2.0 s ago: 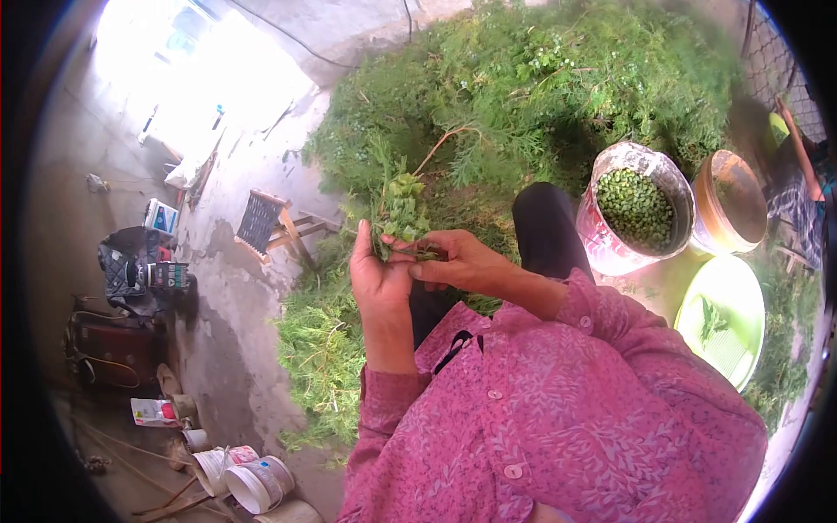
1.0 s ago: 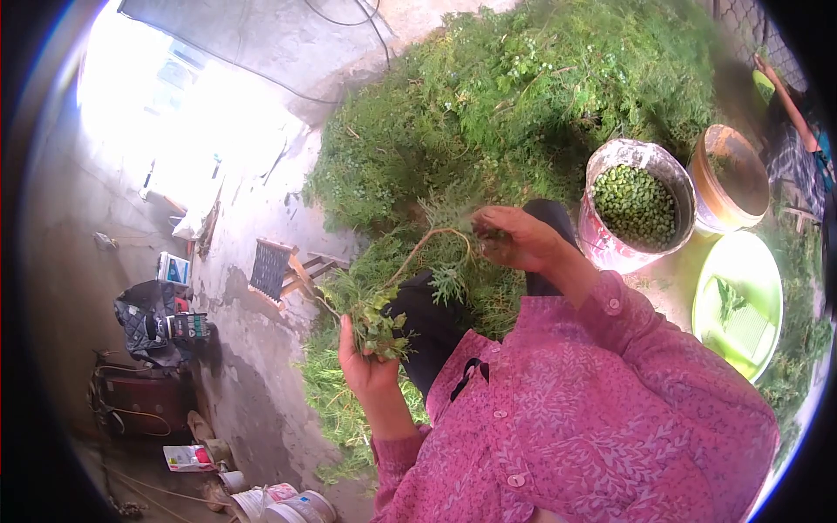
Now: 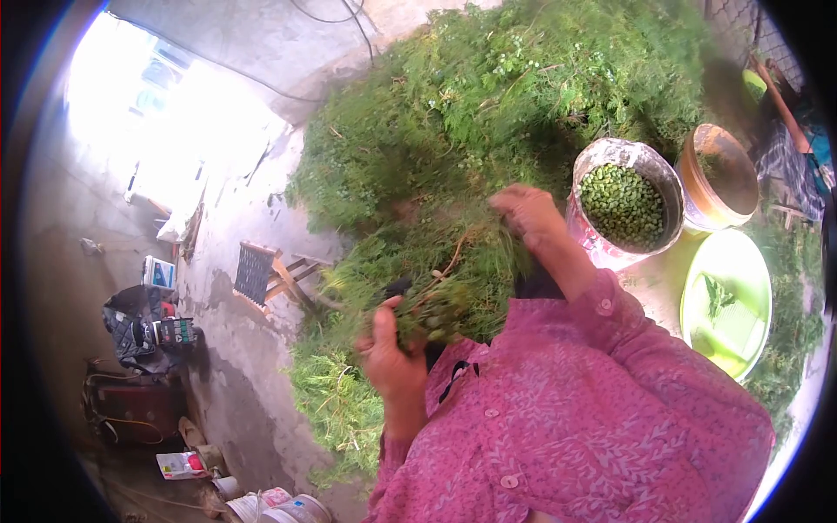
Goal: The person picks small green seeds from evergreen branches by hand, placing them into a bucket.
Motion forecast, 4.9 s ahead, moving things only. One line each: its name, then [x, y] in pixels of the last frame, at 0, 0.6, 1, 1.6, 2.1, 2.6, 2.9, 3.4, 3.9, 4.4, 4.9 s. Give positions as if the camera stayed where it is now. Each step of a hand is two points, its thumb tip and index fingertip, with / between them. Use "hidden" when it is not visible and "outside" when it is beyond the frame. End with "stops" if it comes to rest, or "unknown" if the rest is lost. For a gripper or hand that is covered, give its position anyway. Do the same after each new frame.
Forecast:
evergreen branch with green seeds: [432, 288] [390, 297] [389, 299] [400, 313] [365, 313] [388, 312] [400, 318] [378, 304] [385, 301] [389, 303] [357, 296]
handful of green seeds: hidden hidden hidden hidden hidden hidden hidden hidden hidden [421, 331] [445, 322]
left hand: [373, 310]/[390, 303] [353, 311]/[365, 310] [364, 311]/[376, 308] [371, 318]/[383, 319] [326, 326]/[339, 330] [351, 318]/[363, 319] [366, 308]/[377, 310] [339, 313]/[349, 316] [354, 307]/[365, 306] [357, 305]/[370, 304] [320, 307]/[331, 304]
right hand: [497, 196]/[500, 192] [615, 182]/[617, 169] [414, 301]/[409, 265] [430, 287]/[432, 270] [487, 283]/[480, 286] [408, 306]/[417, 303] [427, 331]/[443, 348] [441, 297]/[437, 300] [397, 314]/[396, 313] [402, 309]/[404, 311] [436, 311]/[428, 317]

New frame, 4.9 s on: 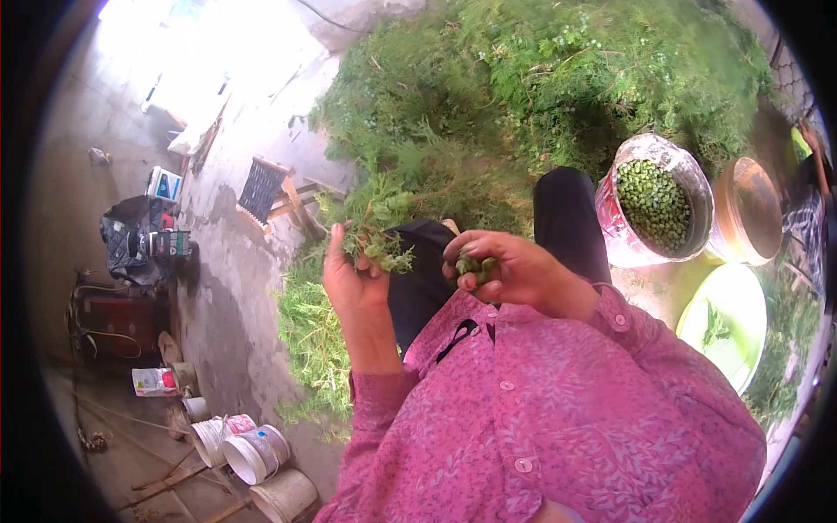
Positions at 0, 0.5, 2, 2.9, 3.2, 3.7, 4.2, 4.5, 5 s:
evergreen branch with green seeds: [377, 222] [398, 220] [402, 216] [401, 215] [406, 218] [397, 212] [405, 215] [413, 217] [412, 217]
handful of green seeds: hidden hidden [446, 248] [449, 254] [449, 256] [468, 289] [442, 245] [447, 247] hidden
left hand: [333, 226]/[345, 225] [359, 222]/[369, 225] [358, 217]/[374, 226] [353, 219]/[369, 214] [363, 218]/[378, 216] [354, 216]/[368, 217] [369, 212]/[382, 213] [382, 212]/[396, 214] [378, 213]/[391, 209]
right hand: [466, 254]/[455, 259] [653, 184]/[662, 166] [427, 266]/[419, 248] [458, 253]/[451, 243] [432, 275]/[427, 251] [447, 277]/[447, 282] [421, 264]/[425, 239] [429, 256]/[433, 244] [658, 186]/[672, 160]

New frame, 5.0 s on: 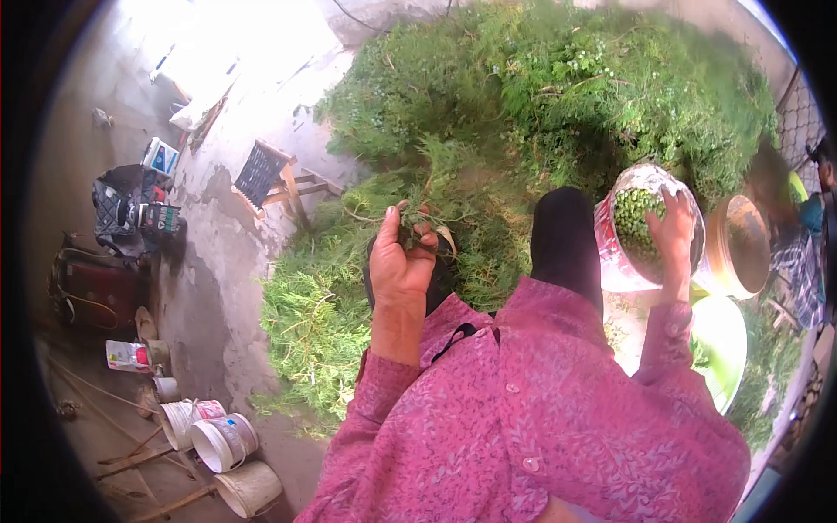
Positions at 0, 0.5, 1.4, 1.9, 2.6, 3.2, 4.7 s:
evergreen branch with green seeds: [421, 216] [440, 230] [438, 228] [437, 225] [441, 232] [437, 231] [425, 235]
left hand: [388, 208]/[401, 205] [427, 215]/[436, 213] [421, 213]/[434, 212] [426, 218]/[443, 221] [413, 223]/[423, 223] [410, 217]/[417, 224] [389, 218]/[397, 228]
right hand: [656, 214]/[671, 190] [462, 241]/[462, 222] [469, 250]/[462, 244] [444, 262]/[443, 254] [475, 234]/[484, 210] [469, 228]/[463, 219] [459, 233]/[460, 231]

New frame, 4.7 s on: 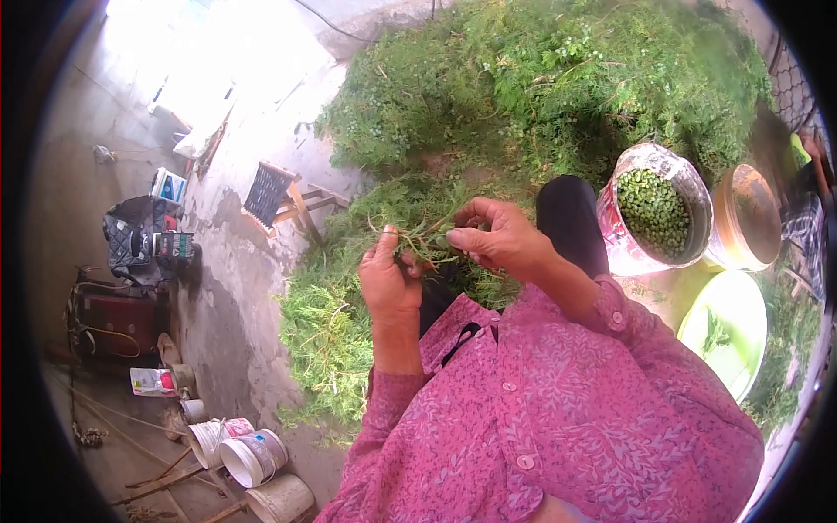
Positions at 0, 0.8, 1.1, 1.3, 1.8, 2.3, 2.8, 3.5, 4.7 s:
evergreen branch with green seeds: [421, 238] [421, 237] [426, 242] [384, 241] [314, 310] hidden hidden hidden hidden
left hand: [386, 225]/[395, 234] [387, 225]/[395, 232] [394, 226]/[402, 237] [335, 236]/[341, 244] [306, 327]/[287, 322] [457, 214]/[442, 194] [481, 169]/[477, 152] [476, 145]/[476, 134] unknown
right hand: [452, 233]/[455, 231] [446, 243]/[451, 235] [454, 247]/[455, 243] [517, 206]/[513, 205] [673, 206]/[682, 201] [539, 169]/[544, 161] [500, 186]/[496, 184] [495, 170]/[491, 165] [495, 187]/[493, 183]

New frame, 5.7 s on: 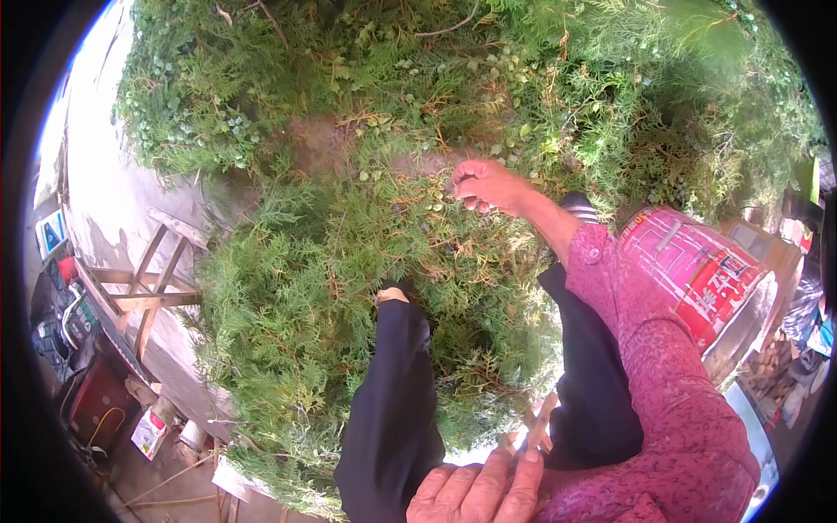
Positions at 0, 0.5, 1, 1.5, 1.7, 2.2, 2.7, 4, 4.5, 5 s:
small sprig with green seeds: [456, 192] [445, 204] [442, 207] [423, 196] [415, 191] [394, 179] [393, 188] outside hidden hidden
left hand: [533, 494]/[544, 457] [528, 490]/[540, 453] [517, 491]/[529, 450] [509, 491]/[520, 450] unknown
right hand: [455, 192]/[454, 192] [440, 209]/[445, 209] [443, 214]/[442, 207] [435, 213]/[438, 209] [432, 220]/[433, 216] [383, 192]/[389, 193] [380, 181]/[380, 182] outside [739, 430]/[736, 406] [743, 362]/[750, 348]

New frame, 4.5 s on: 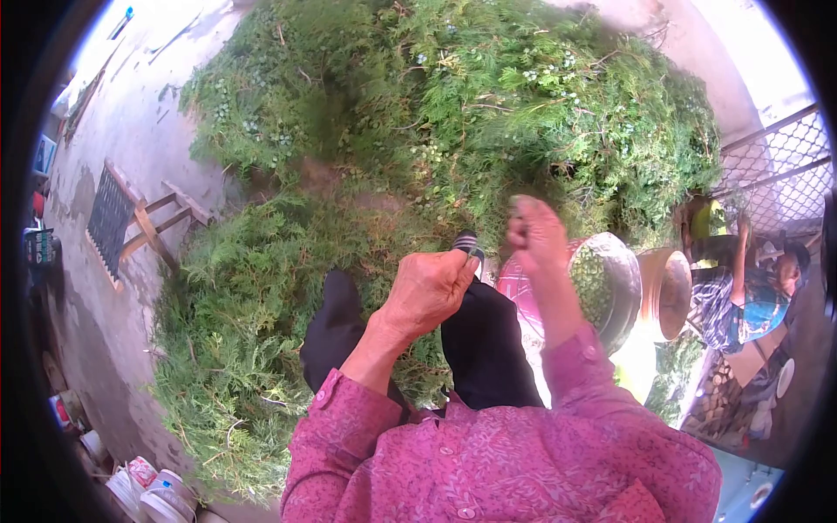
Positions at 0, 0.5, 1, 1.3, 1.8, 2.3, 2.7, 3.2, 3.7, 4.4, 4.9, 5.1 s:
small cluster of green seeds: hidden hidden hidden hidden hidden [455, 212] [463, 218] [456, 217] [448, 216] [404, 219] hidden hidden
left hand: [476, 265]/[451, 278] [449, 302]/[434, 290] [433, 301]/[428, 267] [424, 292]/[420, 254] [431, 293]/[427, 255] [436, 292]/[432, 255] [433, 293]/[429, 255] [431, 295]/[428, 254] [429, 294]/[426, 255] [412, 218]/[371, 210] [407, 236]/[414, 239] [425, 246]/[432, 253]
right hand: [528, 200]/[524, 200] [580, 255]/[585, 251] [458, 221]/[462, 222] [446, 187]/[457, 187] [445, 188]/[446, 189] [451, 215]/[457, 209] [462, 209]/[460, 208] [454, 214]/[457, 207] [447, 207]/[443, 207] [412, 220]/[401, 224] [403, 214]/[398, 209] [403, 201]/[399, 194]

